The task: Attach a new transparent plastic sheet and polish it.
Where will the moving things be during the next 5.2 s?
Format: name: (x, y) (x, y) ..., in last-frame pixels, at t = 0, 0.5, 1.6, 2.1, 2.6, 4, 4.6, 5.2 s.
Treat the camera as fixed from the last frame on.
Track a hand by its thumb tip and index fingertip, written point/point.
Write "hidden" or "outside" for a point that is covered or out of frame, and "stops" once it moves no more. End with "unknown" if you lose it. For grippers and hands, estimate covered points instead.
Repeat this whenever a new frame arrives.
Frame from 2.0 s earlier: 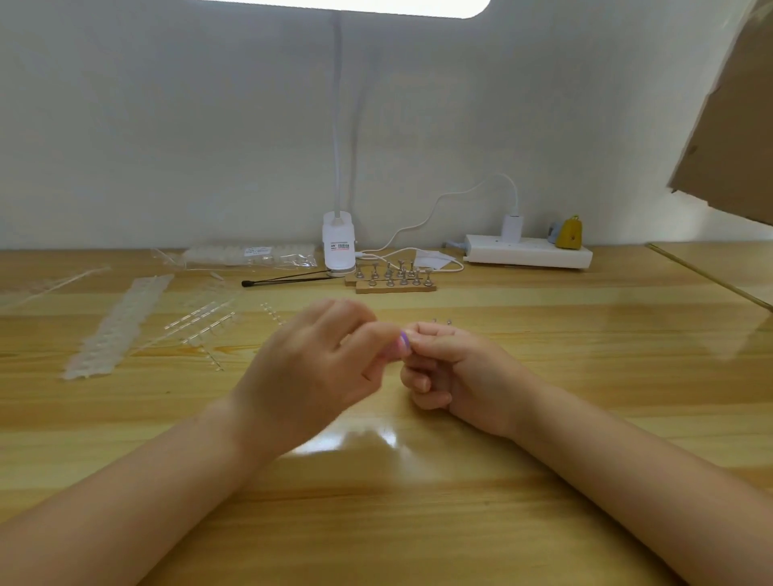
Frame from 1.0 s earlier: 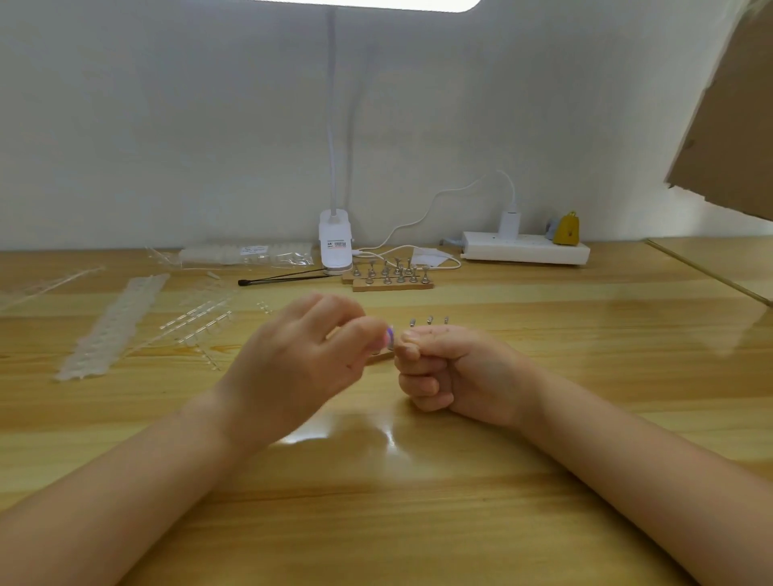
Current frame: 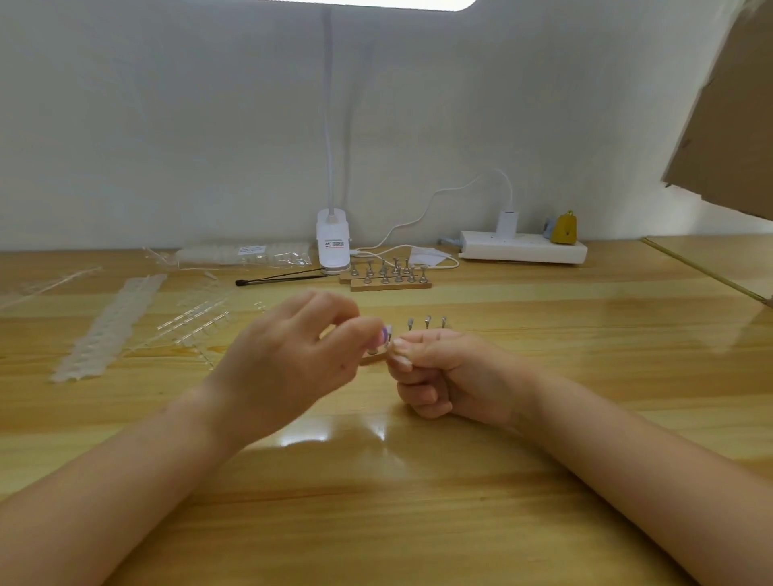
pink and purple nail buffer: (380, 337) (421, 376) (373, 332) (384, 330) (369, 327) (416, 351) (421, 366) (415, 359)
clear artificial nail tip: (394, 346) hidden (390, 337) (396, 333) (402, 330) hidden hidden hidden
left hand: (357, 335)/(380, 325) (389, 363)/(412, 358) (369, 338)/(374, 316) (375, 336)/(382, 312) (365, 330)/(369, 311) (391, 347)/(412, 342) (394, 358)/(413, 353) (385, 351)/(408, 344)
right hand: (388, 351)/(406, 365) (384, 355)/(395, 366) (387, 341)/(377, 347) (398, 328)/(389, 337) (404, 319)/(400, 340) (397, 315)/(395, 350) (393, 328)/(400, 361) (391, 328)/(394, 355)

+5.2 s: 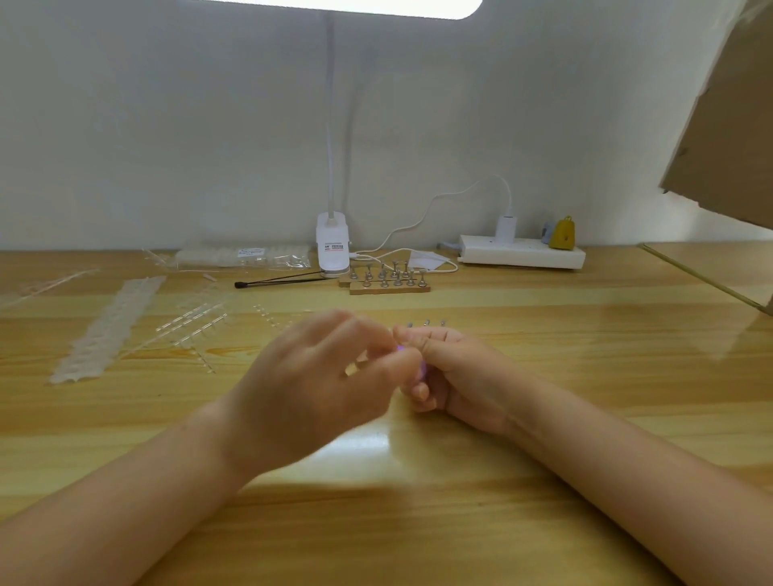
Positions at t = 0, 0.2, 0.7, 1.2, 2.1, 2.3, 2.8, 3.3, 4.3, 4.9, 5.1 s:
pink and purple nail buffer: (413, 364) (367, 330) (394, 351) (327, 368) stops
small metal nail tip stand: (409, 329) (409, 329) (409, 329) (409, 329) (409, 329) (407, 334) (406, 329) (375, 340) (377, 341) (384, 344) (410, 333)
clear artificial nail tip: hidden (401, 341) (400, 339) (399, 337) hidden hidden hidden (372, 336) (371, 338) (383, 338) (411, 323)
left hand: (384, 355)/(407, 348) (346, 327)/(366, 322) (376, 348)/(381, 347) (376, 341)/(365, 326) (387, 376)/(383, 360) (387, 376)/(382, 358) (394, 358)/(378, 341) (379, 343)/(369, 327) (389, 346)/(375, 336) (370, 323)/(366, 351) (291, 315)/(264, 320)
right hand: (390, 332)/(392, 360) (393, 324)/(399, 349) (393, 325)/(398, 349) (395, 323)/(395, 352) (413, 339)/(416, 348) (401, 331)/(409, 343) (407, 331)/(403, 335) (384, 350)/(375, 342) (387, 346)/(382, 343) (391, 355)/(388, 353) (411, 337)/(411, 339)

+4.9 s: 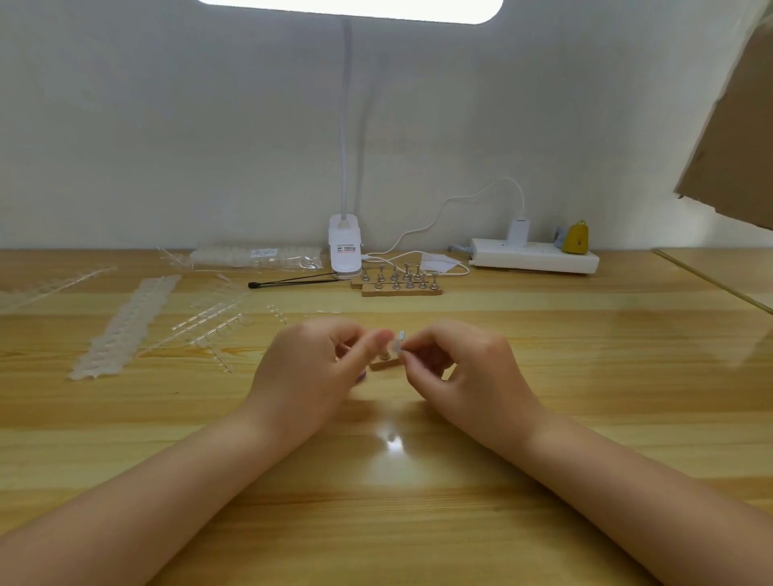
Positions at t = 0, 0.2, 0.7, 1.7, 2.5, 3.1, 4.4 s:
pink and purple nail buffer: (360, 376) (360, 376) (360, 376) (360, 376) (360, 376) (350, 367) (432, 353)
small metal nail tip stand: (402, 347) (427, 336) (425, 339) hidden hidden (424, 345) hidden
clear artificial nail tip: (399, 341) (426, 327) (424, 331) hidden hidden hidden hidden
clear artificial nail tip: hidden hidden hidden (390, 349) (400, 347) (419, 333) hidden
left hand: (387, 326)/(382, 353) (305, 316)/(278, 320) (305, 324)/(283, 319) (383, 346)/(374, 362) (401, 351)/(399, 350) (366, 351)/(343, 360) (407, 341)/(425, 339)
right hand: (406, 357)/(403, 356) (425, 340)/(425, 342) (419, 338)/(420, 341) (394, 349)/(395, 368) (397, 348)/(396, 355) (416, 335)/(423, 339) (412, 350)/(410, 347)

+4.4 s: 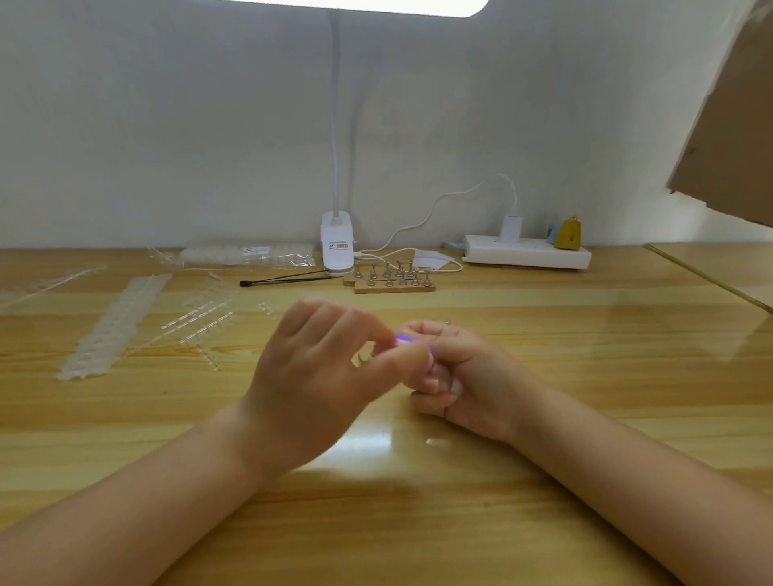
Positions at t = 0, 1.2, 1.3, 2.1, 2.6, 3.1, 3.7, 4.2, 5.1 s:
pink and purple nail buffer: (414, 348) (418, 350) (418, 352) (413, 349) (369, 321) (418, 355) (398, 333) (389, 328) (333, 349)
left hand: (396, 337)/(414, 335) (401, 335)/(418, 336) (396, 335)/(418, 339) (392, 330)/(414, 336) (356, 312)/(381, 311) (392, 338)/(417, 342) (382, 325)/(399, 322) (375, 328)/(386, 318) (408, 349)/(406, 326)
right hand: (402, 347)/(399, 343) (400, 353)/(399, 352) (398, 357)/(399, 355) (399, 341)/(403, 353) (402, 325)/(416, 343) (393, 332)/(400, 353) (399, 331)/(411, 350) (406, 323)/(413, 344) (396, 332)/(392, 359)

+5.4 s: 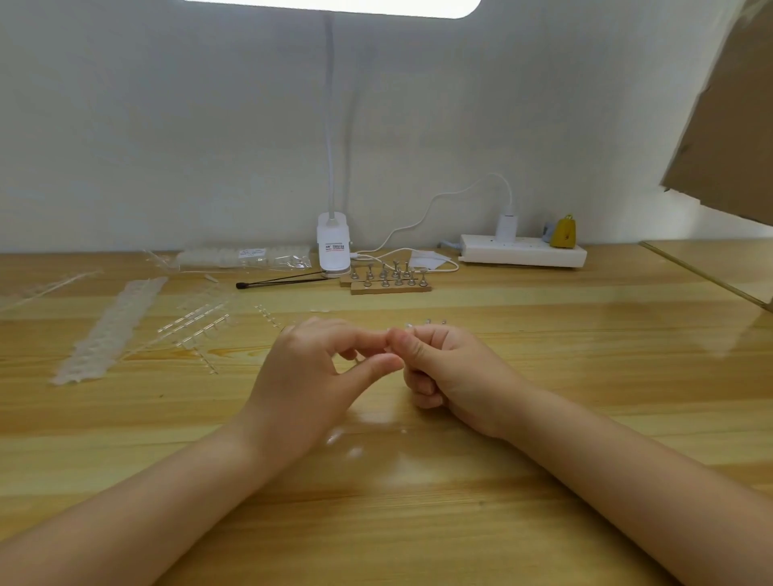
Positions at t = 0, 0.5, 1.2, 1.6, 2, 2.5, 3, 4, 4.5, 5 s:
small metal nail tip stand: (428, 328) (428, 328) (429, 329) (389, 337) (377, 342) (378, 342) (381, 347) (427, 334) (427, 329) hidden
clear artificial nail tip: (388, 346) (373, 348) (375, 356) (371, 333) (372, 339) (374, 338) (378, 343) (426, 324) (426, 324) hidden
left hand: (408, 363)/(406, 343) (385, 357)/(368, 344) (392, 364)/(371, 350) (383, 346)/(374, 329) (385, 349)/(375, 336) (385, 348)/(377, 334) (391, 355)/(379, 340) (292, 296)/(281, 318) (294, 330)/(288, 332) (294, 328)/(307, 322)
right hand: (388, 332)/(368, 357) (435, 327)/(437, 339) (426, 326)/(423, 327) (390, 345)/(382, 338) (380, 354)/(371, 346) (380, 354)/(369, 347) (383, 358)/(379, 352) (424, 334)/(423, 336) (407, 347)/(418, 364) (400, 345)/(404, 361)

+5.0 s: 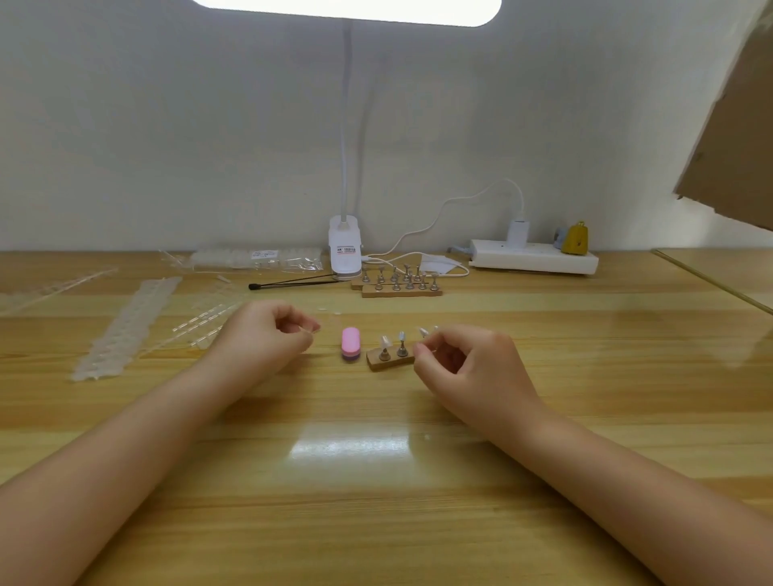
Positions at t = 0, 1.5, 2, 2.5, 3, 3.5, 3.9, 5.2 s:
pink and purple nail buffer: (350, 342) (350, 342) (339, 335) (388, 330) (395, 342) (401, 348) (416, 361) (390, 346)
clear artificial nail tip: (313, 331) (406, 338) (407, 337) (409, 345) hidden hidden hidden (408, 339)
left hand: (307, 330)/(320, 325) (349, 330)/(355, 305) (346, 332)/(344, 309) (384, 331)/(394, 310) (391, 342)/(405, 303) (394, 348)/(409, 298) (404, 357)/(423, 320) (390, 352)/(386, 322)
right hand: (414, 349)/(417, 365) (406, 339)/(409, 348) (408, 339)/(408, 348) (407, 343)/(407, 352) (408, 345)/(407, 354) (407, 352)/(406, 362) (409, 356)/(411, 368) (407, 339)/(408, 343)

